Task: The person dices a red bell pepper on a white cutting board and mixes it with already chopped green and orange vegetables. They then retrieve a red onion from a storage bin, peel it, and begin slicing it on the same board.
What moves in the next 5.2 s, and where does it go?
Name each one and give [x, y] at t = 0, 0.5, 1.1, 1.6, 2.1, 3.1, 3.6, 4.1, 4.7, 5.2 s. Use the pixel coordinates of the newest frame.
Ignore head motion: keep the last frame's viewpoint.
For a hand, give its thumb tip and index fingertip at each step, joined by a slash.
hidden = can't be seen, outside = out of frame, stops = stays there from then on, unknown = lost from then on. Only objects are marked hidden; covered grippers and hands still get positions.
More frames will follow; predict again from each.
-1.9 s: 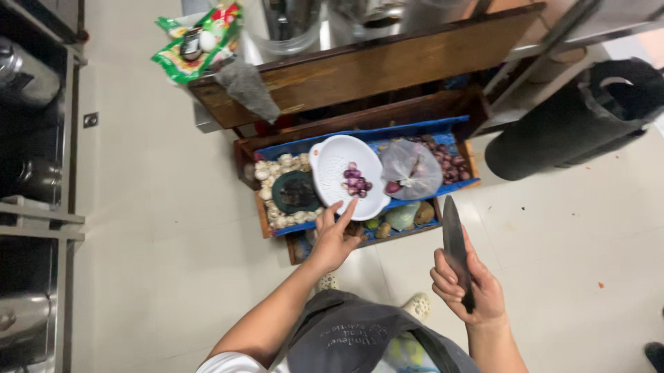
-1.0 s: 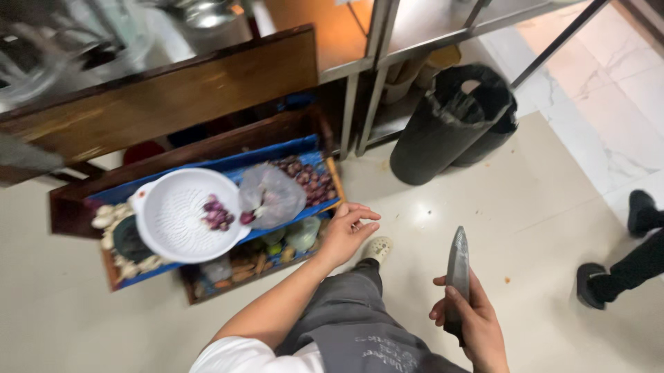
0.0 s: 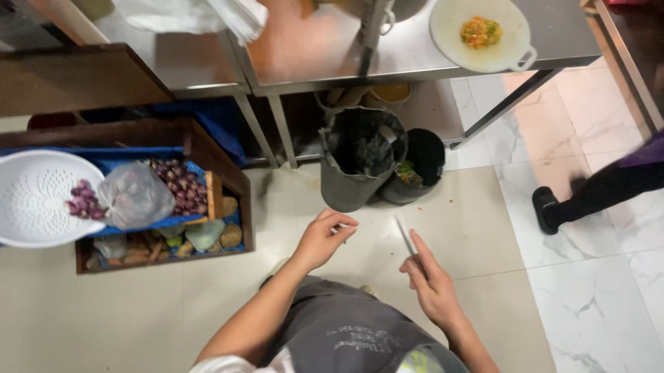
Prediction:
kitchen knife with black handle: [408, 242] [457, 224] [591, 135] [628, 51] [567, 10] outside outside outside outside outside
pile of diced orange, red and green vegetables: [480, 32] [480, 32] [480, 32] [480, 32] [480, 32] [485, 7] [485, 4] [486, 0] [462, 28] [413, 51]
left hand: [353, 231]/[355, 227] [395, 229]/[393, 222] [498, 86]/[494, 82] [505, 36]/[503, 32] [508, 43]/[507, 39] [495, 23]/[496, 15] [498, 22]/[498, 15] [499, 18]/[500, 12] outside [469, 20]/[469, 12]
right hand: [411, 268]/[415, 236] [463, 243]/[451, 226] [590, 135]/[580, 128] [629, 55]/[617, 53] [575, 14]/[562, 10] [506, 7]/outside outside outside outside outside

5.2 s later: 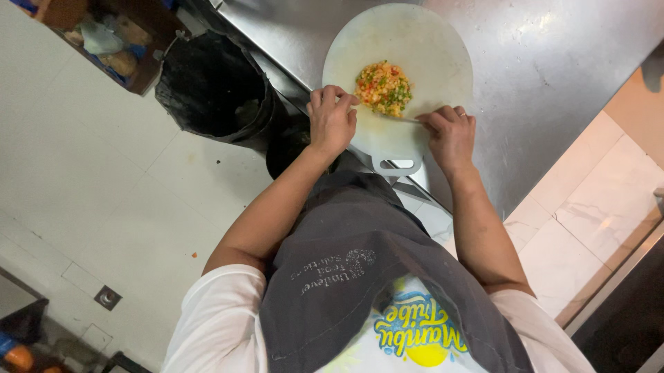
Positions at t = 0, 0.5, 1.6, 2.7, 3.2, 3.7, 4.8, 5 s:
kitchen knife with black handle: [407, 119] [399, 89] outside outside outside outside outside outside
left hand: [351, 115]/[356, 106] [240, 183]/[234, 180] outside outside outside outside outside outside
right hand: [425, 128]/[420, 125] [404, 96]/[409, 92] outside outside outside outside outside outside

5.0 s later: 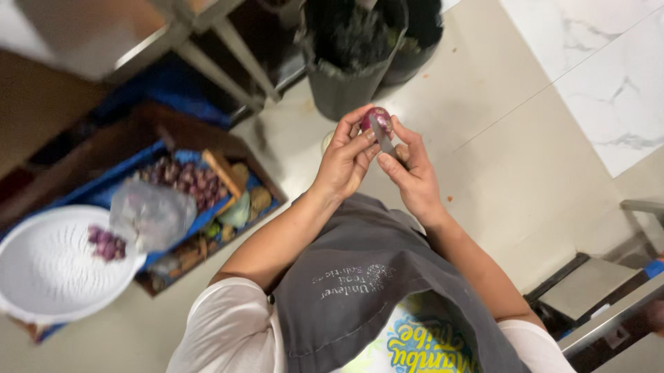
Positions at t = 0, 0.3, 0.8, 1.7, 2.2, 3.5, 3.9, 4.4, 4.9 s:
kitchen knife with black handle: [385, 142] [401, 67] outside outside outside outside outside outside outside
red onion: [377, 122] [393, 67] outside outside outside outside outside outside outside
left hand: [368, 133]/[369, 109] [389, 70]/[387, 45] outside outside outside outside outside outside outside
right hand: [382, 159]/[393, 121] [399, 84]/[407, 57] outside outside outside outside outside outside outside

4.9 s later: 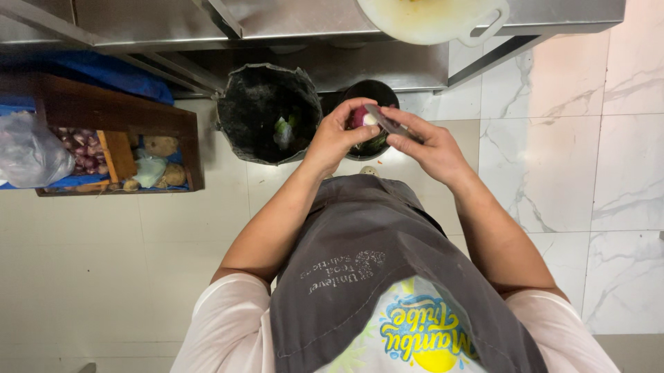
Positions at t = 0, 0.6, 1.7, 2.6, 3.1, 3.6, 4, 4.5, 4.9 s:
kitchen knife with black handle: [391, 124] [417, 120] [385, 134] [380, 120] [396, 122] [415, 112] [385, 129] [373, 124] [368, 126]
red onion: [362, 118] [363, 119] [358, 114] [365, 121] [364, 126] [355, 121] [349, 108] [353, 105] [353, 103]
left hand: [376, 132]/[375, 104] [370, 131]/[371, 102] [365, 125]/[361, 96] [373, 135]/[371, 106] [357, 130]/[370, 105] [356, 130]/[358, 101] [347, 109]/[350, 97] [343, 104]/[348, 94] [342, 108]/[352, 88]
right hand: [392, 138]/[388, 109] [410, 114]/[407, 92] [380, 136]/[377, 105] [375, 114]/[388, 116] [404, 100]/[394, 111] [417, 91]/[415, 105] [382, 114]/[385, 107] [377, 130]/[372, 101] [373, 137]/[365, 104]

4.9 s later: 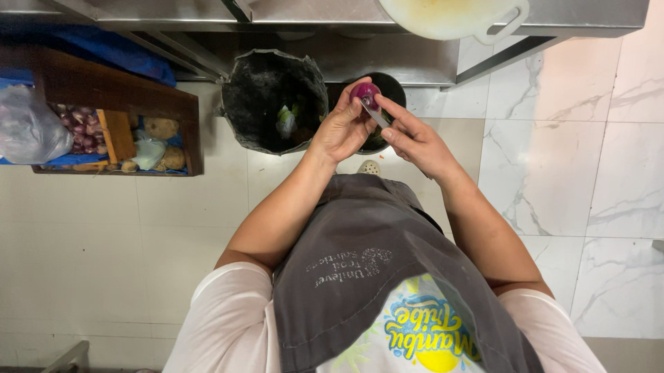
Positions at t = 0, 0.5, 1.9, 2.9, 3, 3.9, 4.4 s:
kitchen knife with black handle: [381, 121] [422, 128] [400, 129] [393, 134] [392, 132] [414, 127] [397, 141]
red onion: [365, 96] [371, 105] [377, 112] [373, 108] [374, 108] [364, 111] [368, 113]
left hand: [354, 100]/[365, 80] [360, 106]/[373, 82] [369, 113]/[378, 97] [365, 110]/[376, 90] [365, 110]/[377, 92] [359, 122]/[371, 85] [375, 134]/[369, 82]
right hand: [385, 133]/[380, 98] [417, 112]/[408, 86] [394, 142]/[391, 104] [393, 140]/[394, 102] [390, 140]/[391, 103] [411, 122]/[406, 98] [391, 126]/[392, 121]

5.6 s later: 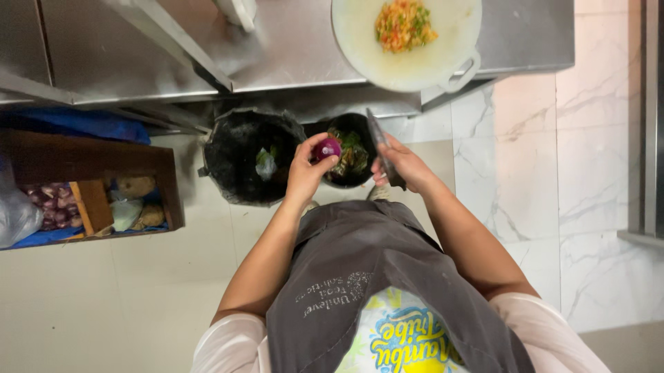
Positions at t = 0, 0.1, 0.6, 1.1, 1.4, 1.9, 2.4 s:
kitchen knife with black handle: [382, 147] [401, 141] [498, 68] [473, 88] [464, 86] [446, 83] [475, 81]
red onion: [327, 150] [341, 148] [463, 81] [459, 74] [457, 73] [459, 74] hidden
left hand: [336, 160]/[325, 135] [349, 157]/[339, 132] [465, 93]/[458, 67] [459, 85]/[459, 76] [458, 84]/[458, 77] [460, 85]/[458, 78] [452, 94]/[462, 72]
right hand: [382, 148]/[377, 133] [399, 141]/[391, 126] [502, 86]/[498, 79] [488, 105]/[492, 98] [484, 105]/[488, 97] [467, 103]/[467, 91] [486, 92]/[492, 91]

